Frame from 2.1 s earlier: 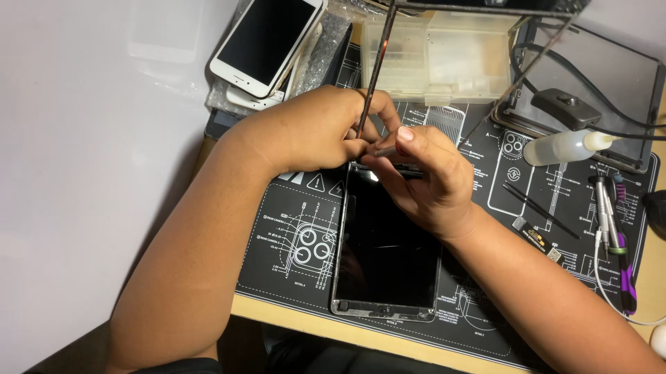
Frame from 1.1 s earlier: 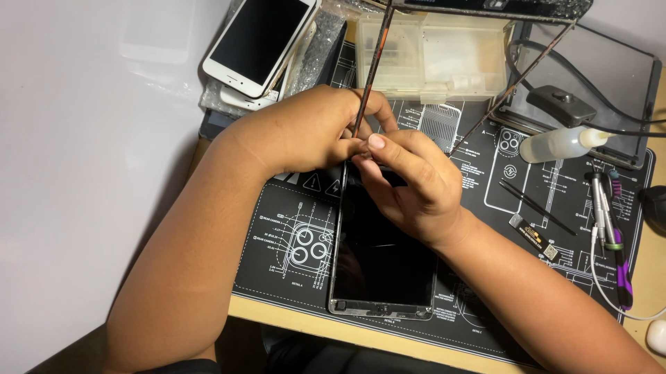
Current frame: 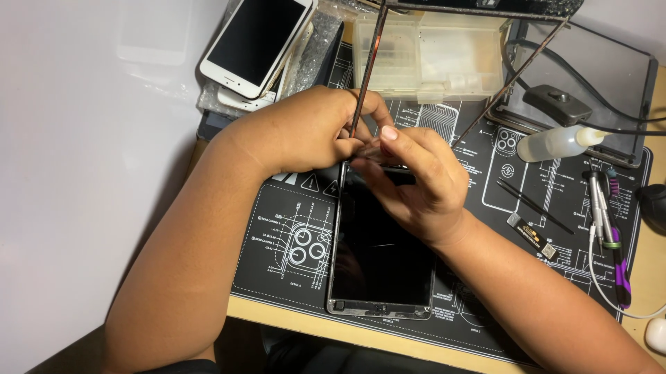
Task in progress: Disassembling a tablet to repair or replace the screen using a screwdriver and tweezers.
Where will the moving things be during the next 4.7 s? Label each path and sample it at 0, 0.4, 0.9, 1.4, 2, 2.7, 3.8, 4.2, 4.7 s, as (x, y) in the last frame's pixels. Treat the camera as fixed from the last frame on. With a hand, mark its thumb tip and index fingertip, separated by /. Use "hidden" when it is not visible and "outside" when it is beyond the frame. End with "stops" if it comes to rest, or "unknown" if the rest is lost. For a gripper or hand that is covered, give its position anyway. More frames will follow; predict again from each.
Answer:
silver precision screwdriver with red cap: (370, 152) (373, 151) (379, 150) (377, 149) (374, 152) (375, 152) (383, 144) stops
left hand: (357, 149)/(388, 140) (363, 146)/(387, 139) (394, 145)/(387, 141) (360, 146)/(387, 139) (343, 146)/(394, 140) (348, 151)/(391, 142) (344, 144)/(393, 139) stops
right hand: (361, 161)/(390, 135) (369, 155)/(390, 134) (382, 154)/(406, 127) (375, 154)/(400, 130) (366, 161)/(394, 138) (373, 158)/(392, 138) (384, 155)/(414, 121) stops

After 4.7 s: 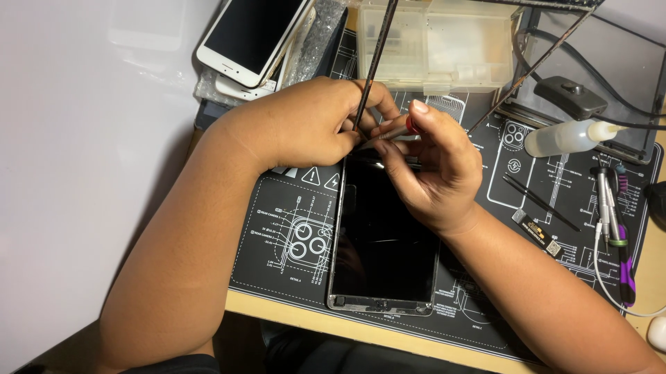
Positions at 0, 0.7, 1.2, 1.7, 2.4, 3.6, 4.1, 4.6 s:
silver precision screwdriver with red cap: (387, 136) (373, 147) (376, 145) (383, 138) (409, 138) (357, 172) (357, 165) (393, 158)
left hand: (346, 137)/(396, 134) (361, 144)/(397, 135) (346, 138)/(396, 136) (349, 140)/(395, 132) (341, 133)/(397, 133) (340, 127)/(386, 122) (343, 128)/(386, 123) (345, 133)/(386, 121)
right hand: (384, 146)/(417, 112) (364, 152)/(390, 135) (369, 152)/(395, 131) (384, 149)/(414, 116) (402, 150)/(453, 112) (363, 147)/(355, 139) (361, 149)/(361, 138) (392, 149)/(395, 145)

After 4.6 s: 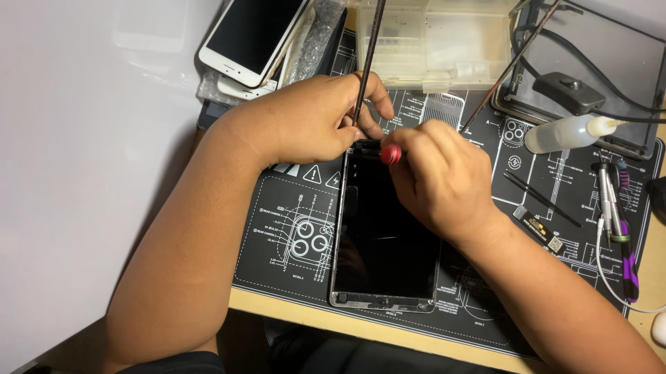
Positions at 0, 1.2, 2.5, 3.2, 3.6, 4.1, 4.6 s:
silver precision screwdriver with red cap: (393, 155) (364, 165) (470, 164) (487, 171) (586, 204) (543, 156) (517, 155)
left hand: (345, 131)/(385, 118) (344, 128)/(388, 121) (338, 131)/(387, 124) (337, 129)/(388, 124) (341, 131)/(391, 126) stops
right hand: (392, 145)/(395, 141) (361, 157)/(369, 145) (455, 165)/(460, 171) (471, 167)/(474, 167) (600, 211)/(624, 190) (508, 157)/(602, 148) (489, 156)/(571, 144)

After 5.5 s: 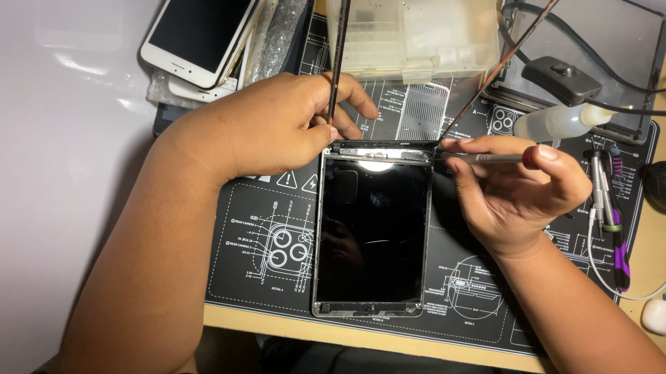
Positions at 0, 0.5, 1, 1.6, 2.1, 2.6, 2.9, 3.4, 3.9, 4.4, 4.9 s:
silver precision screwdriver with red cap: (489, 158) (490, 160) (484, 163) (481, 156) (482, 157) (479, 159) (477, 153) (474, 157) (478, 155) (467, 160) (470, 151)
left hand: (313, 128)/(371, 125) (332, 127)/(372, 124) (326, 126)/(371, 125) (310, 127)/(371, 122) (317, 130)/(375, 126) stops
right hand: (456, 159)/(539, 160) (450, 156)/(544, 161) (454, 164)/(536, 163) (469, 161)/(539, 154) (471, 164)/(538, 155) (459, 155)/(517, 152) (459, 165)/(523, 140) (441, 172)/(514, 151) (455, 167)/(535, 147) (446, 171)/(505, 157) (457, 164)/(511, 142)

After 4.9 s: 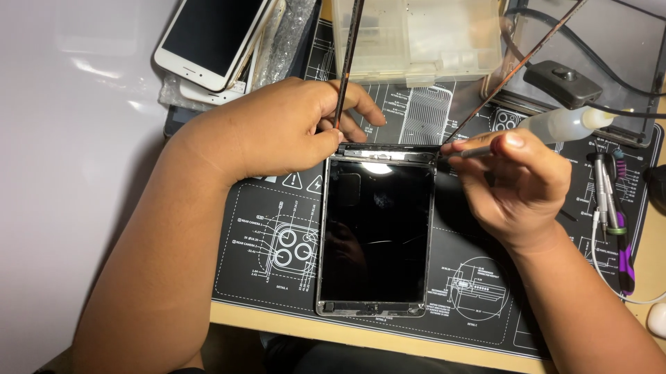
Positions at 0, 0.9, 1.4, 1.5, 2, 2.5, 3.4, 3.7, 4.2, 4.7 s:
right hand: (459, 165)/(512, 143) (455, 156)/(513, 141) (465, 159)/(510, 162) (463, 154)/(518, 149) (444, 158)/(513, 148) (463, 154)/(522, 148) (465, 151)/(527, 150) (461, 154)/(525, 154) (470, 155)/(528, 155) (465, 155)/(525, 154)

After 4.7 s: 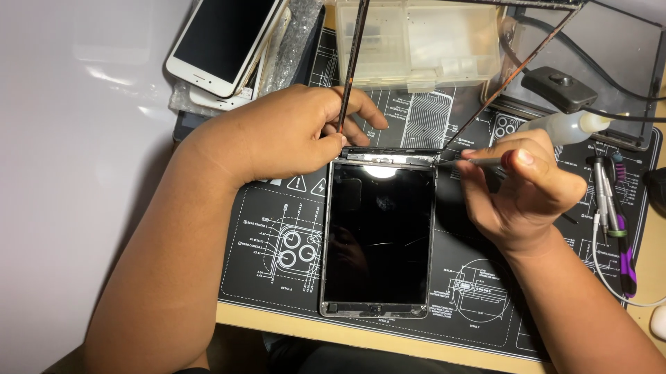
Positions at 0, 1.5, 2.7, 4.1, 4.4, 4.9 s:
silver precision screwdriver with red cap: (480, 161) (514, 155) (469, 186) (357, 173) (351, 175) (372, 189)
left hand: (325, 136)/(380, 133) (333, 139)/(382, 133) (340, 134)/(376, 134) (347, 139)/(379, 131) stops
right hand: (465, 158)/(523, 157) (494, 158)/(562, 141) (458, 182)/(453, 168) (366, 163)/(349, 152) (362, 154)/(343, 149) (359, 179)/(362, 156)

